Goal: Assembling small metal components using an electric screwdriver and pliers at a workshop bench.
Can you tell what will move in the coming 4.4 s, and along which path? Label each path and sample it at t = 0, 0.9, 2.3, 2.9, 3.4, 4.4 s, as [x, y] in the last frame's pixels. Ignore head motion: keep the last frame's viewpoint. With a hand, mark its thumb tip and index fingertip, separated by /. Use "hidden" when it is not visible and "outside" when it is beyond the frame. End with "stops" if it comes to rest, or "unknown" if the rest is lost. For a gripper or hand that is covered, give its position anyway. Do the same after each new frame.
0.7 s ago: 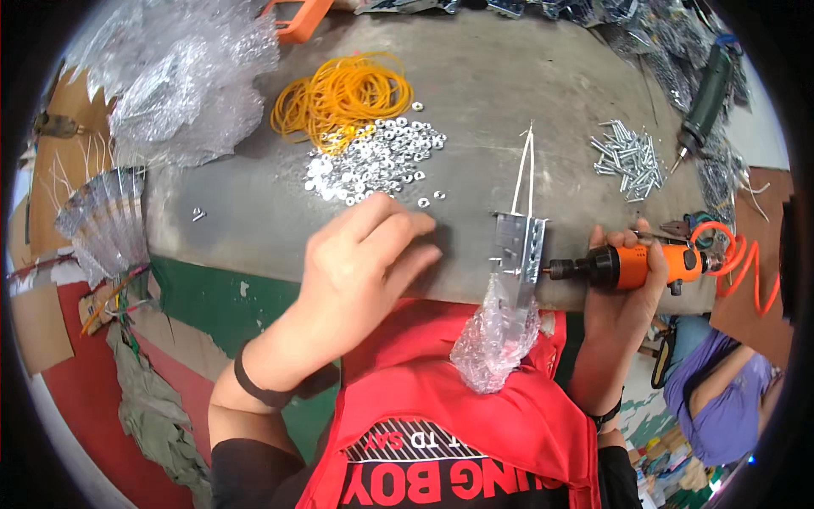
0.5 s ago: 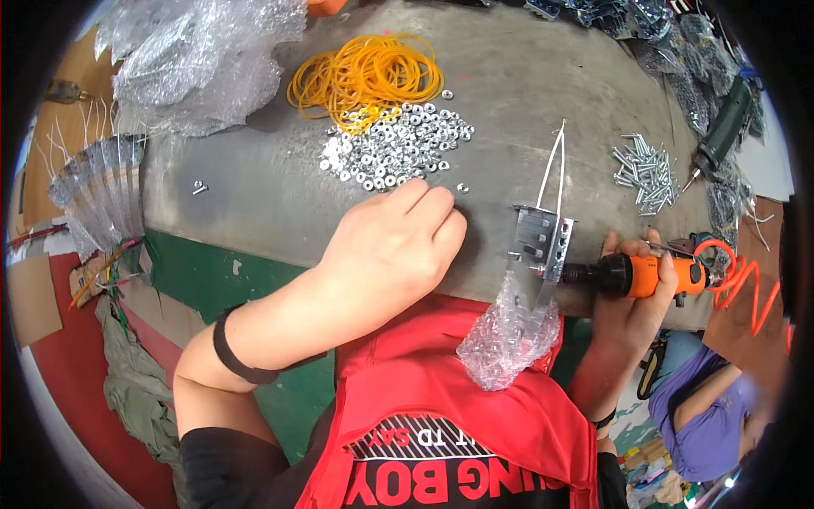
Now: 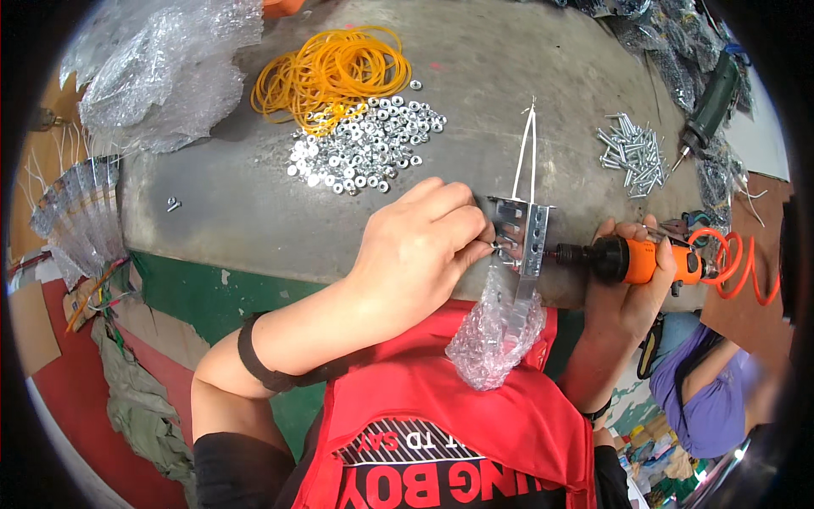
orange power screwdriver: [640, 261] [637, 263] [632, 259] [636, 253] [707, 239] [717, 260]
metal bracket assembly with white wires and bubble wrap: [513, 265] [508, 265] [477, 263] [467, 257] [522, 264] [475, 259]
left hand: [473, 250]/[476, 238] [456, 264]/[468, 248] [436, 266]/[454, 251] [423, 270]/[453, 242] [466, 302]/[477, 177] [450, 266]/[464, 239]
right hand: [666, 244]/[649, 217] [667, 248]/[649, 221] [662, 243]/[637, 224] [658, 238]/[632, 215] [693, 233]/[693, 215] [687, 264]/[687, 224]

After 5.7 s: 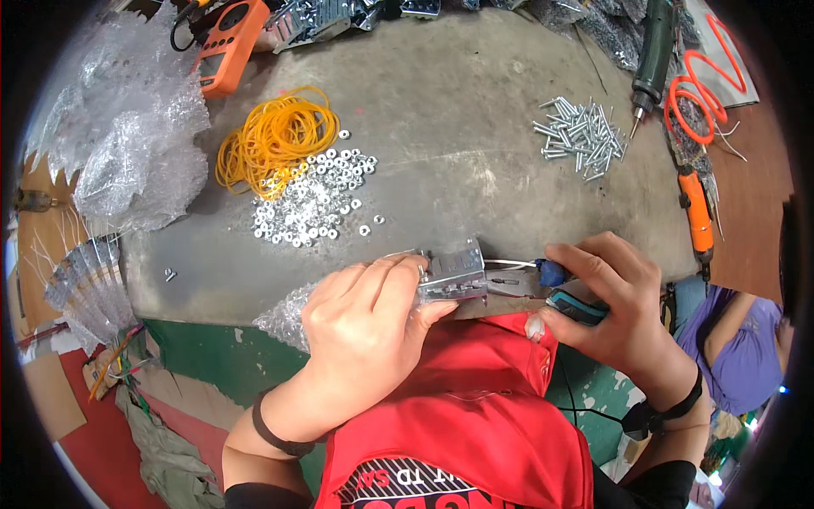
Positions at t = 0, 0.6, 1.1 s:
metal bracket assembly with white wires and bubble wrap: [422, 282] [416, 270] [398, 270]
blue and teal handled pliers: [544, 286] [540, 277] [523, 257]
left hand: [439, 302]/[416, 268] [426, 290]/[405, 265] [415, 284]/[390, 257]
right hand: [551, 308]/[558, 254] [557, 315]/[574, 269] [545, 283]/[558, 243]

